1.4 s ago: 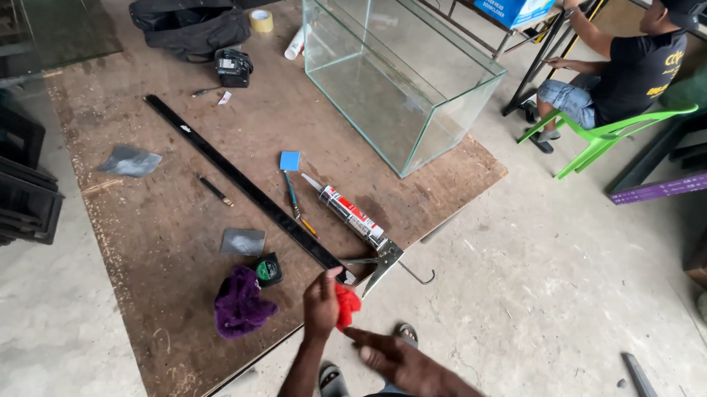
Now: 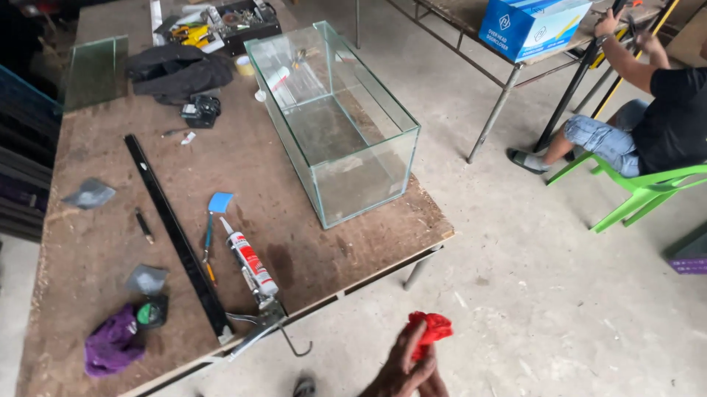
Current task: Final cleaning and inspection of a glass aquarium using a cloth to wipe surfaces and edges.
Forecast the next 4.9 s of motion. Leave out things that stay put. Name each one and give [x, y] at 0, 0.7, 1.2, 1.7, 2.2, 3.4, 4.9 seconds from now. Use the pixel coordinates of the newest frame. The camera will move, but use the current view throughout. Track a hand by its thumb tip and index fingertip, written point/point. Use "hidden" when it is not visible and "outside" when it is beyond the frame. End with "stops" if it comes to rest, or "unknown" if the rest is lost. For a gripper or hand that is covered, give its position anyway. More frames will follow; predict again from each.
red cloth: [429, 331] [453, 276] [469, 230] [402, 226] [405, 227] [404, 246] [404, 244]
left hand: [430, 357]/[421, 322] [451, 275]/[456, 278] [472, 213]/[476, 227] [382, 225]/[395, 216] [393, 221]/[397, 224] [401, 238]/[380, 246] [401, 237]/[381, 244]

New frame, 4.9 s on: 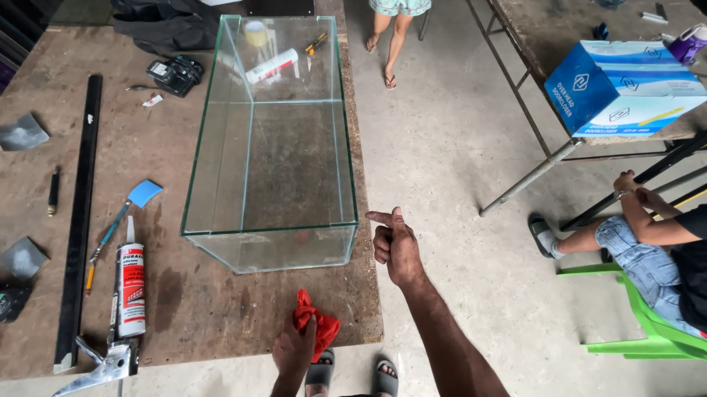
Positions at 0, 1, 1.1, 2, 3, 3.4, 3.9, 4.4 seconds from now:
right hand: [399, 209]/[366, 215] [396, 222]/[366, 228] [397, 224]/[367, 230] [398, 245]/[370, 251] [372, 289]/[352, 301] [369, 304]/[353, 316] stops

